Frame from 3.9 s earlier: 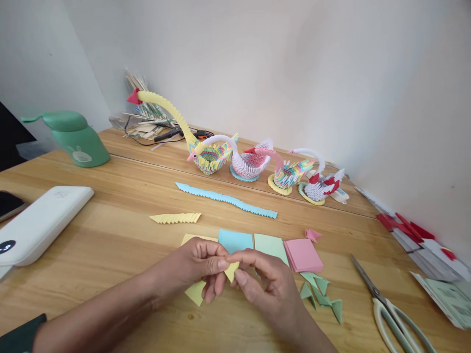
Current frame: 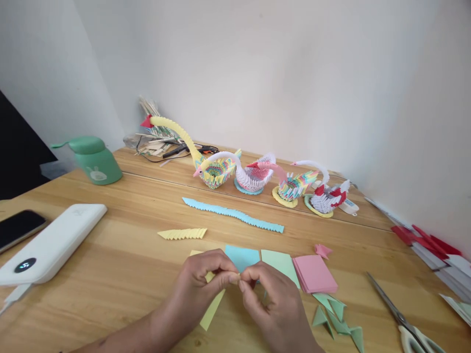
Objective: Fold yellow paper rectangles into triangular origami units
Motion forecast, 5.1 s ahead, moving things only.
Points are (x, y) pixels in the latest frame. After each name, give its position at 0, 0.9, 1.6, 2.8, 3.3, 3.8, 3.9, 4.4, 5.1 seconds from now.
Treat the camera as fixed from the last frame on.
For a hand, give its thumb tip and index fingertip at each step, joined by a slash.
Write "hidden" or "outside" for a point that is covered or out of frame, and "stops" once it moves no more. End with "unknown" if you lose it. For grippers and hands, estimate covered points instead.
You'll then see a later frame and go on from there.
folded yellow triangular unit: (240, 277) (252, 267) (251, 282) (235, 279) (238, 273) (238, 274) (238, 274) (238, 272) (253, 292)
chain of yellow origami units: (183, 233) (195, 234) (227, 283) (222, 276) (222, 271) (229, 271) (230, 270) (231, 270) (223, 277)
left hand: (240, 275)/(238, 288) (196, 236)/(197, 232) (224, 285)/(226, 294) (225, 280)/(229, 281) (224, 271)/(232, 261) (224, 270)/(232, 263) (224, 270)/(232, 262) (225, 269)/(234, 261) (223, 280)/(229, 285)
right hand: (247, 281)/(246, 295) (265, 269)/(264, 280) (266, 279)/(262, 288) (249, 278)/(242, 284) (243, 271)/(244, 283) (245, 273)/(244, 284) (245, 274)/(244, 284) (244, 272)/(244, 283) (274, 294)/(268, 309)

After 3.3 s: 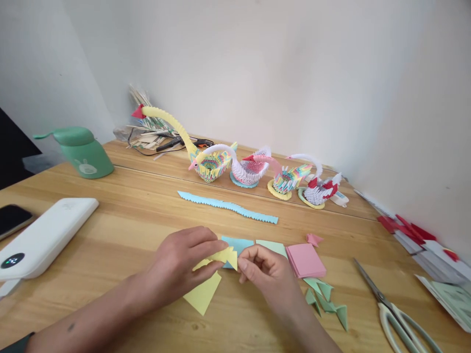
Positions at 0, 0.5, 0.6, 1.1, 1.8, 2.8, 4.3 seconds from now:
folded yellow triangular unit: (233, 259) (234, 260) (234, 260) (233, 259) (247, 275) (226, 273) hidden
chain of yellow origami units: (218, 257) (225, 257) (225, 256) (226, 256) (219, 263) (218, 272) (188, 222)
stack of yellow paper: (203, 288) (203, 288) (203, 288) (203, 288) (203, 288) (203, 288) (195, 273)
left hand: (219, 257)/(227, 248) (220, 257)/(228, 250) (219, 257)/(227, 250) (221, 256)/(229, 248) (219, 266)/(225, 270) (218, 277)/(222, 282) (185, 221)/(193, 221)
right hand: (239, 257)/(239, 268) (240, 259)/(239, 269) (240, 260)/(239, 269) (239, 258)/(239, 268) (267, 276)/(261, 290) (240, 276)/(233, 279) (201, 325)/(205, 282)

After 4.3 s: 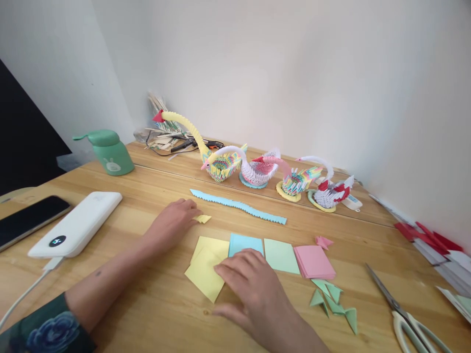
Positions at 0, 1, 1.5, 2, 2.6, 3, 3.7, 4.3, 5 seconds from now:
chain of yellow origami units: (200, 218) (187, 213) stops
yellow paper sheet: hidden hidden hidden hidden (210, 268) (212, 269) (250, 217) (273, 211) (258, 249)
stack of yellow paper: (207, 264) (209, 260) (207, 260) (214, 263) (203, 272) (201, 271) (217, 253) (201, 238) (201, 238)
stack of blue paper: (246, 246) (250, 243) (250, 247) (250, 247) (250, 247) (250, 247) (250, 247) (253, 260) (257, 261)
left hand: (197, 217)/(204, 218) (212, 236)/(227, 238) (214, 233)/(225, 233) (219, 243)/(230, 238) (211, 240)/(229, 240) (210, 235)/(227, 232) (210, 256)/(216, 263) (247, 277)/(252, 252) (240, 214)/(253, 251)
right hand: (212, 311)/(215, 273) (219, 270)/(216, 262) (219, 275)/(216, 282) (241, 331)/(226, 325) (221, 275)/(215, 285) (215, 281)/(223, 292) (255, 219)/(262, 228) (277, 215)/(273, 217) (280, 244)/(269, 241)

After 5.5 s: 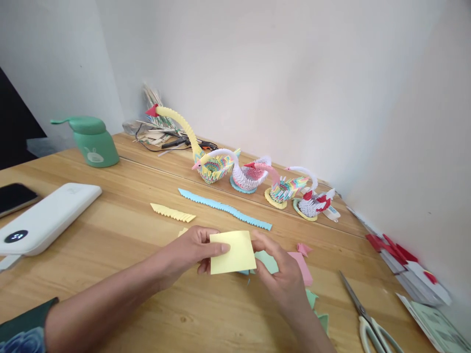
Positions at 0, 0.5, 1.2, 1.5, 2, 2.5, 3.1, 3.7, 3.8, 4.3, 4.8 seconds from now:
yellow paper sheet: (233, 251) (239, 249) (237, 249) (237, 250) (236, 250) (236, 249) (235, 238) (237, 236) (238, 236) (228, 242) (233, 250)
left hand: (235, 246)/(229, 258) (234, 245)/(237, 267) (237, 257)/(234, 262) (237, 257)/(232, 265) (236, 254)/(230, 265) (237, 255)/(230, 265) (234, 241)/(225, 255) (227, 229)/(222, 245) (227, 228)/(223, 245) (228, 233)/(221, 252) (233, 248)/(224, 266)
right hand: (256, 254)/(250, 237) (252, 249)/(253, 255) (251, 247)/(249, 240) (250, 248)/(248, 243) (249, 248)/(247, 240) (246, 252)/(248, 231) (243, 250)/(246, 229) (243, 248)/(245, 229) (245, 247)/(244, 238) (251, 258)/(232, 251) (243, 257)/(235, 260)

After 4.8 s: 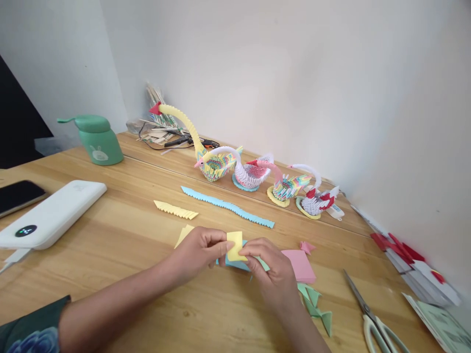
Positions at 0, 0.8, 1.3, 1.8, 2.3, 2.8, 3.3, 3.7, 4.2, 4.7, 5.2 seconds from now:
yellow paper sheet: (235, 246) (239, 245) (237, 256) (241, 243) (237, 243) (244, 249) (238, 254) (242, 250) (243, 251) (243, 244) (236, 235)
left hand: (235, 245)/(226, 262) (237, 247)/(236, 269) (239, 253)/(228, 271) (240, 250)/(232, 264) (234, 239)/(227, 255) (239, 254)/(230, 272) (235, 243)/(228, 255) (239, 255)/(242, 241) (239, 258)/(243, 243) (239, 248)/(241, 238) (232, 236)/(229, 258)
right hand: (245, 253)/(237, 257) (243, 250)/(243, 247) (246, 250)/(244, 255) (249, 245)/(249, 253) (246, 247)/(247, 258) (249, 246)/(248, 255) (243, 249)/(243, 260) (248, 244)/(247, 257) (252, 240)/(250, 259) (256, 240)/(250, 261) (246, 247)/(244, 260)

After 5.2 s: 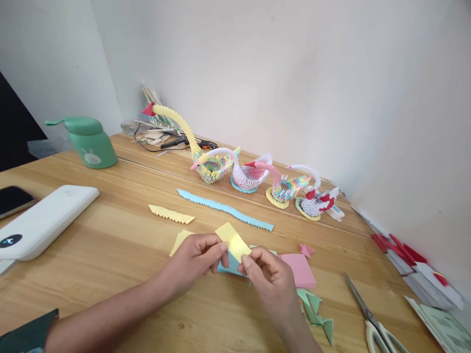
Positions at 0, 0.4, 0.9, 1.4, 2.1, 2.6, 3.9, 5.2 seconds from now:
yellow paper sheet: (233, 241) (230, 243) (235, 245) (235, 246) (236, 250) (239, 252) (232, 268) (231, 266)
left hand: (229, 243)/(226, 266) (230, 248)/(225, 270) (231, 254)/(234, 276) (234, 259)/(233, 276) (235, 251)/(226, 265) (233, 251)/(229, 268) (236, 250)/(225, 269) (234, 249)/(222, 267)
right hand: (243, 255)/(241, 268) (252, 259)/(236, 252) (245, 253)/(245, 258) (245, 252)/(248, 261) (235, 261)/(232, 250) (239, 255)/(242, 266) (251, 261)/(235, 260) (248, 261)/(233, 266)

